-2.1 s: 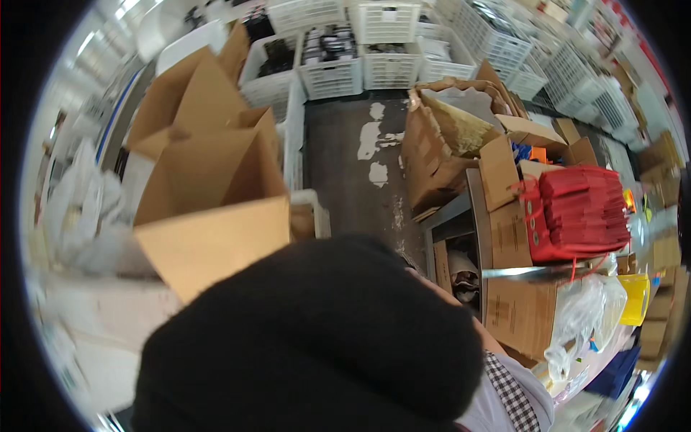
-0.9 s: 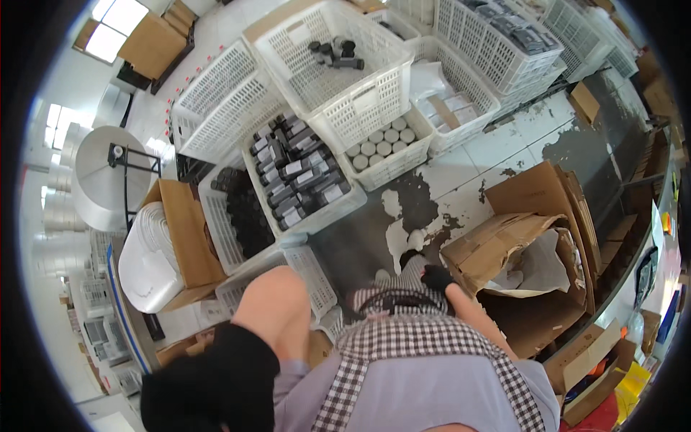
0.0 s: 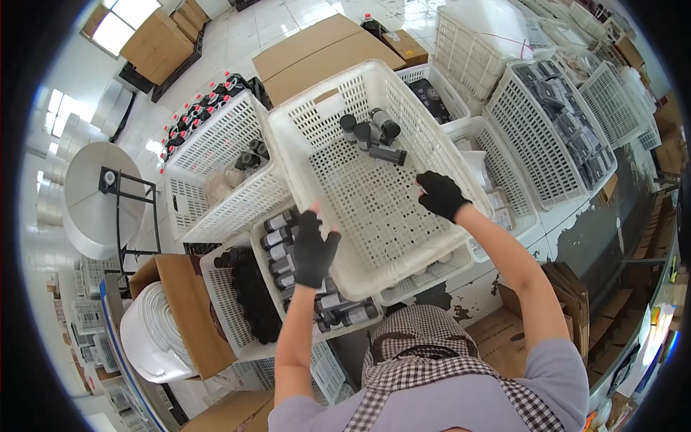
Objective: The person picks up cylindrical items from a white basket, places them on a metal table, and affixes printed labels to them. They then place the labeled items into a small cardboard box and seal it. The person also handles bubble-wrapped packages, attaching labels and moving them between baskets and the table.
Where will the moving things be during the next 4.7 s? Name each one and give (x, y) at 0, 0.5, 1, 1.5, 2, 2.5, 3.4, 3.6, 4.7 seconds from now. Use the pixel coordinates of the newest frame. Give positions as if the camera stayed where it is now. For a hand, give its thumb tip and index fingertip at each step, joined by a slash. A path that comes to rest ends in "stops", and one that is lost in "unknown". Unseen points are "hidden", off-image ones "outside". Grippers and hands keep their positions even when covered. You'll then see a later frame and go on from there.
dark cylindrical jar with black lid and white label: (388, 154) (385, 152) (390, 176) (496, 196) (626, 300) (641, 306) (663, 267) (675, 277) (669, 303)
dark cylindrical jar with black lid and white label: (350, 127) (350, 127) (355, 131) (351, 169) (550, 136) (651, 239) (670, 232) (676, 244) (672, 287)
left hand: (332, 228)/(317, 206) (344, 180)/(334, 175) (355, 132)/(349, 130) (343, 174)/(334, 154) (551, 120)/(535, 105) (646, 228)/(649, 224) (666, 226)/(668, 224) (672, 239)/(675, 237) (668, 285)/(669, 288)
right hand: (422, 195)/(422, 191) (395, 173)/(394, 163) (389, 192)/(388, 181) (483, 222)/(472, 198) (605, 315)/(611, 306) (627, 317)/(628, 318) (657, 273)/(657, 276) (669, 281)/(671, 285) (666, 297)/(667, 298)

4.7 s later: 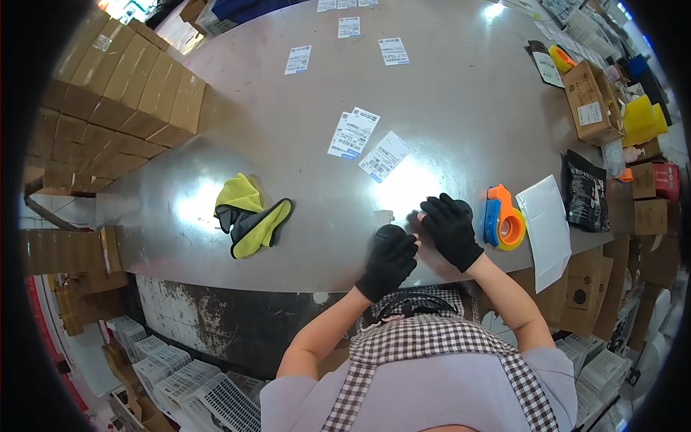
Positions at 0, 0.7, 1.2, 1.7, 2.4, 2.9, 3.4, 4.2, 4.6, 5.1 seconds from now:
dark cylindrical jar with black lid and white label: (455, 215) (454, 215) (454, 215) (454, 215) (454, 215) (454, 215) (454, 215) (454, 215) (447, 226) (441, 241)
dark cylindrical jar with black lid and white label: (391, 240) (374, 238) (374, 252) (381, 230) (374, 235) (418, 174) (446, 153) stops
white printed shipping label: (384, 157) (384, 157) (384, 157) (384, 157) (384, 157) (384, 157) (392, 154) (382, 230) stops
left hand: (413, 258)/(416, 252) (412, 237)/(381, 213) (413, 239)/(385, 215) (390, 248)/(378, 209) (313, 220)/(290, 206) (352, 164)/(343, 148) (376, 162)/(373, 157) (373, 235)/(368, 230) (358, 262)/(344, 253) (389, 266)/(371, 250)
right hand: (430, 226)/(425, 216) (362, 255)/(353, 237) (378, 275)/(355, 257) (388, 203)/(384, 189) (386, 264)/(371, 236) (418, 182)/(409, 159) (443, 156)/(434, 131) (449, 221)/(457, 194) (453, 239)/(450, 207) (450, 253)/(444, 225)

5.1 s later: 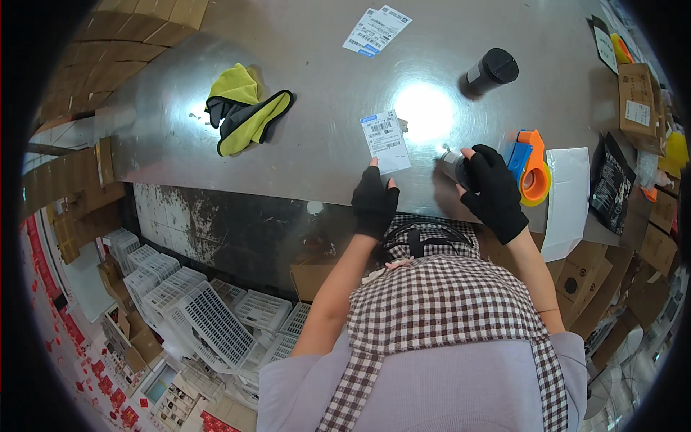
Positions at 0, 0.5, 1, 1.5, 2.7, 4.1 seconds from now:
dark cylindrical jar with black lid and white label: (459, 168) (458, 168) (458, 167) (456, 166) (418, 166) (328, 230)
dark cylindrical jar with black lid and white label: (489, 72) (489, 72) (489, 72) (489, 72) (489, 72) (372, 190)
left hand: (391, 185)/(374, 162) (392, 179)/(374, 158) (391, 181)/(379, 157) (389, 182)/(379, 158) (389, 182)/(426, 177) (323, 243)/(346, 204)
right hand: (466, 187)/(466, 151) (464, 183)/(466, 149) (464, 183)/(466, 149) (462, 181)/(464, 149) (402, 242)/(392, 223) (393, 188)/(359, 156)

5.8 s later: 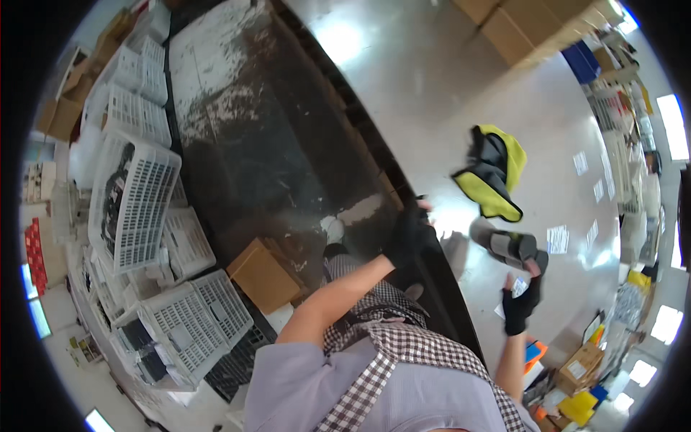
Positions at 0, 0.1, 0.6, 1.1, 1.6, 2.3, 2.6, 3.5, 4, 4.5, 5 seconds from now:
dark cylindrical jar with black lid and white label: (503, 243) (503, 243) (503, 243) (503, 243) (503, 243) (503, 243) (503, 243) (503, 243) (494, 197) (493, 138) (479, 109)
small open cardboard box: hidden hidden hidden hidden (288, 29) (243, 40) (224, 78) (471, 114) (485, 110) stops
left hand: (445, 231)/(444, 211) (374, 221)/(368, 211) (342, 244)/(335, 234) (300, 204)/(295, 197) (220, 165)/(217, 170) (196, 86)/(191, 80) (201, 90)/(207, 76) (422, 100)/(424, 92) (489, 166)/(510, 128) (474, 138)/(499, 117) (439, 104)/(447, 87)
right hand: (509, 272)/(527, 251) (429, 282)/(440, 261) (410, 257)/(417, 247) (335, 176)/(340, 168) (288, 47)/(292, 44) (233, 54)/(235, 53) (208, 100)/(208, 95) (477, 242)/(494, 263) (462, 212)/(497, 221) (452, 182)/(488, 163) (486, 142)/(485, 121)

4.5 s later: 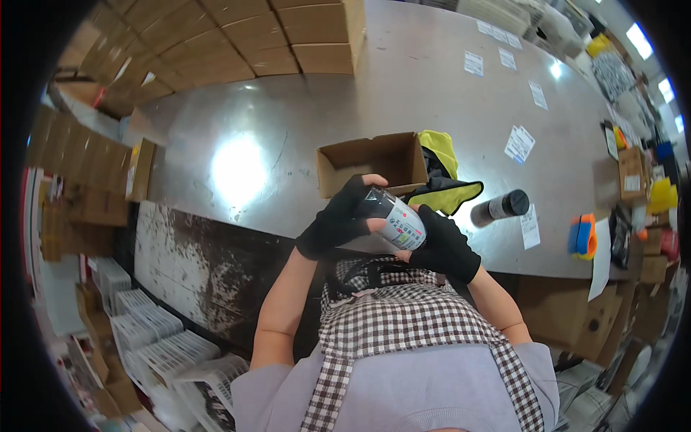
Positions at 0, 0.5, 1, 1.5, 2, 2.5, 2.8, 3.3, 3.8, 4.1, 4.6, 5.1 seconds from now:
dark cylindrical jar with black lid and white label: (393, 218) (371, 173) (362, 182) stops
dark cylindrical jar with black lid and white label: (501, 207) (501, 207) (501, 207) (503, 207) (418, 216) (378, 222) (382, 222) (411, 169) (369, 172) (359, 164) (366, 163) (360, 167)
left hand: (383, 225)/(384, 182) (341, 204)/(332, 187) (348, 204)/(346, 197) (340, 205)/(323, 184) (415, 257)/(403, 209) (383, 260)/(381, 225) (386, 259)/(383, 226) (378, 241)/(368, 210) (351, 215)/(349, 193) stops
right hand: (402, 255)/(411, 209) (397, 184)/(381, 161) (383, 187)/(372, 176) (507, 218)/(517, 193) (442, 213)/(431, 173) (395, 241)/(385, 216) (396, 241)/(388, 218) (406, 207)/(411, 162) (383, 182)/(374, 159) (382, 168)/(375, 148) (476, 189)/(477, 184) (384, 166)/(377, 161)

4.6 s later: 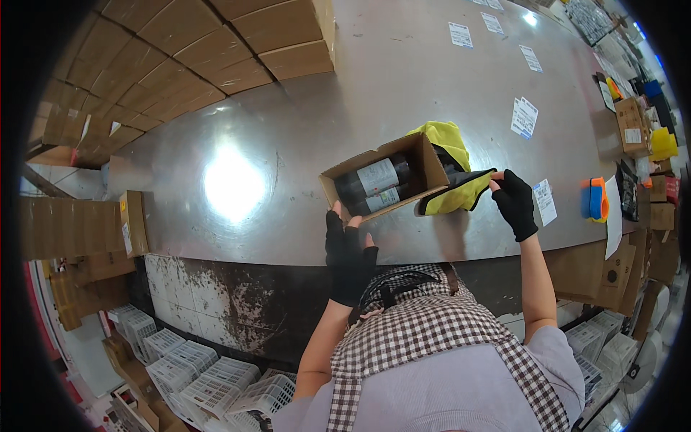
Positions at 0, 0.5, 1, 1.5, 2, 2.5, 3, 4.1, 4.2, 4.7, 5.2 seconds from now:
white printed shipping label: (544, 202) (544, 202) (544, 202) (544, 202) (544, 202) (544, 202) (541, 202) (456, 222) (454, 223) (450, 231) (448, 236)
left hand: (366, 237)/(358, 221) (367, 234)/(358, 217) (373, 232)/(363, 214) (372, 232)/(362, 214) (371, 231)/(361, 215) (368, 231)/(358, 217) (352, 234)/(342, 216) (437, 257)/(439, 259) (432, 261)/(433, 264) (426, 270)/(427, 270) (424, 277)/(426, 275)
right hand: (492, 182)/(492, 176) (392, 174)/(383, 169) (384, 173)/(379, 165) (383, 172)/(380, 166) (398, 179)/(393, 171) (551, 179)/(556, 175) (543, 216)/(551, 209) (459, 244)/(449, 237) (458, 244)/(448, 237) (455, 251)/(444, 243) (452, 257)/(441, 250)

